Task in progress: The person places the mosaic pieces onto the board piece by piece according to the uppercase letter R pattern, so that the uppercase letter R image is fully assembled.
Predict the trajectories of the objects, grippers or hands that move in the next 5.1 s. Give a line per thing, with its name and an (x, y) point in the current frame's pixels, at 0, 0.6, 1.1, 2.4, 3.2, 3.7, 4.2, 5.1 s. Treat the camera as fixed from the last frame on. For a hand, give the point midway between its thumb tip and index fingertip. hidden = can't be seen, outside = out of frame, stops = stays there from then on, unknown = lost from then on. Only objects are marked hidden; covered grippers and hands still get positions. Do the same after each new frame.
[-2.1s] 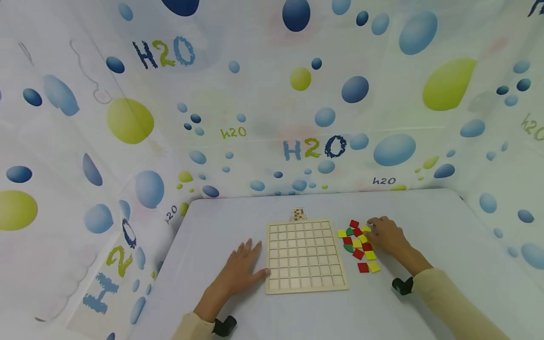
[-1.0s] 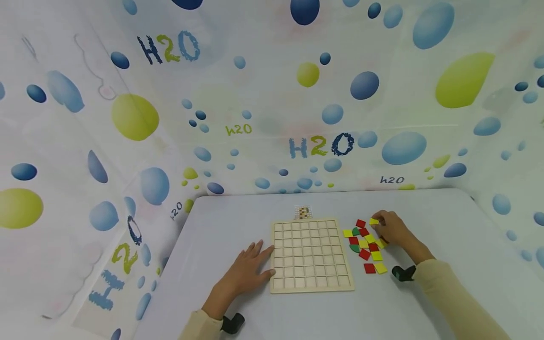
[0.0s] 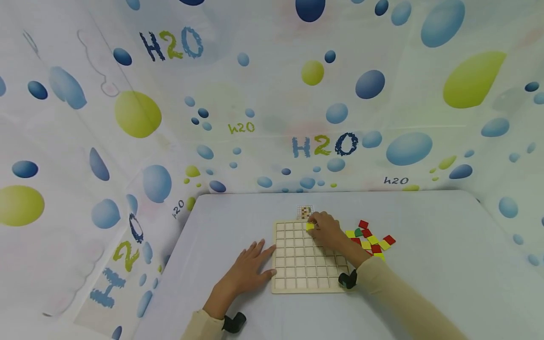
yellow square tile: (309, 226) (298, 233) stops
red square tile: (364, 224) (364, 224) (364, 224) (362, 218) (354, 217) (340, 218) (315, 229) (307, 232)
right hand: (301, 227) (290, 235) (304, 229) (353, 219) (346, 218) (331, 219) (306, 230) (301, 235)

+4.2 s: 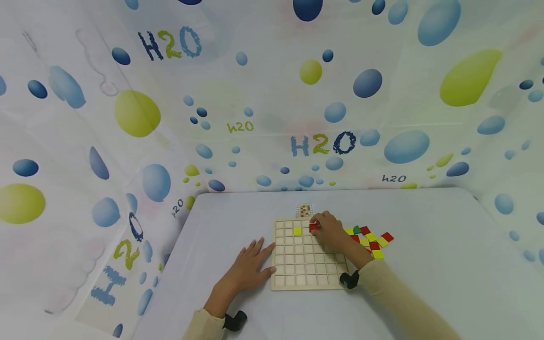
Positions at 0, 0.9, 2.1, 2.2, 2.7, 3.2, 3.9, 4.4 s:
yellow square tile: (349, 231) (349, 231) (354, 225) (354, 225) (346, 221) (326, 224) (315, 230) (316, 230)
right hand: (305, 228) (300, 234) (345, 227) (344, 226) (336, 222) (317, 225) (308, 228) (320, 227)

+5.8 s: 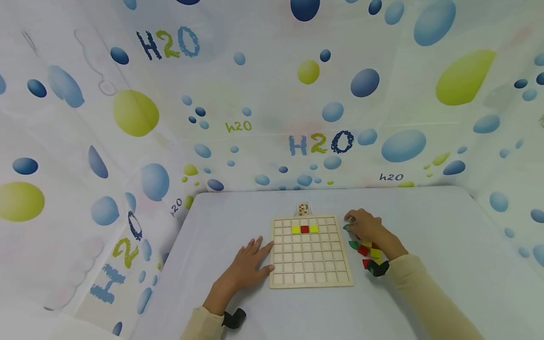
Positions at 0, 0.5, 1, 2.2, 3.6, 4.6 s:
green quarter-circle tile: (347, 227) (347, 224) (348, 223) (324, 228) stops
red square tile: (368, 225) (368, 225) (368, 225) (368, 225) (363, 220) (308, 231)
right hand: (340, 225) (338, 227) (339, 226) (315, 230) (353, 223) (298, 234)

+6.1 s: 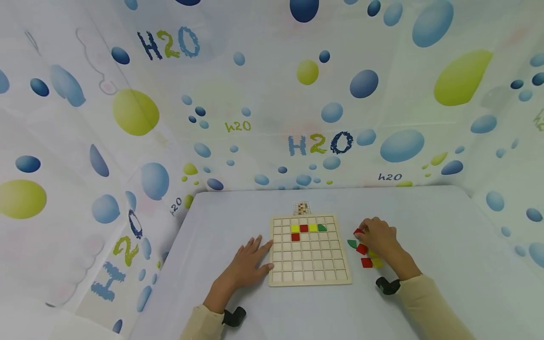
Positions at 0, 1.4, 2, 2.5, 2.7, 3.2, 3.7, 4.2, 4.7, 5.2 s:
red square tile: (359, 231) (328, 232) (324, 235) stops
yellow square tile: (370, 233) (370, 233) (370, 233) (370, 233) (370, 232) (360, 228) (356, 229) (349, 227) (310, 239) (296, 245)
right hand: (351, 232) (318, 234) (316, 238) (343, 232) (362, 234) (352, 229) (348, 231) (339, 229) (301, 241) (289, 248)

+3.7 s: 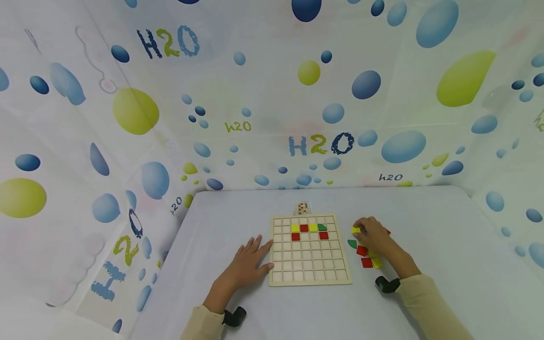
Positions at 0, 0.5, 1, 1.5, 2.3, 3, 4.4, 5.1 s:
yellow square tile: (356, 230) (349, 228) (310, 239) (296, 245) stops
red square tile: (388, 231) (388, 231) (388, 231) (388, 231) (388, 231) (386, 231) (352, 228) (314, 239)
right hand: (348, 232) (339, 229) (301, 241) (289, 248) (307, 241) (376, 233) (344, 230) (305, 241)

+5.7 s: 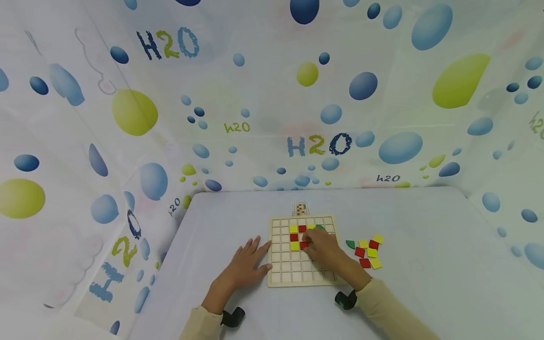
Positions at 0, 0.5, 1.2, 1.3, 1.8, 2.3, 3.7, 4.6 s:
yellow square tile: (377, 239) (377, 239) (372, 232) (366, 230) (360, 232) (352, 230) (314, 246) (314, 245)
right hand: (296, 246) (321, 239) (364, 235) (359, 234) (351, 233) (344, 232) (308, 249) (343, 240)

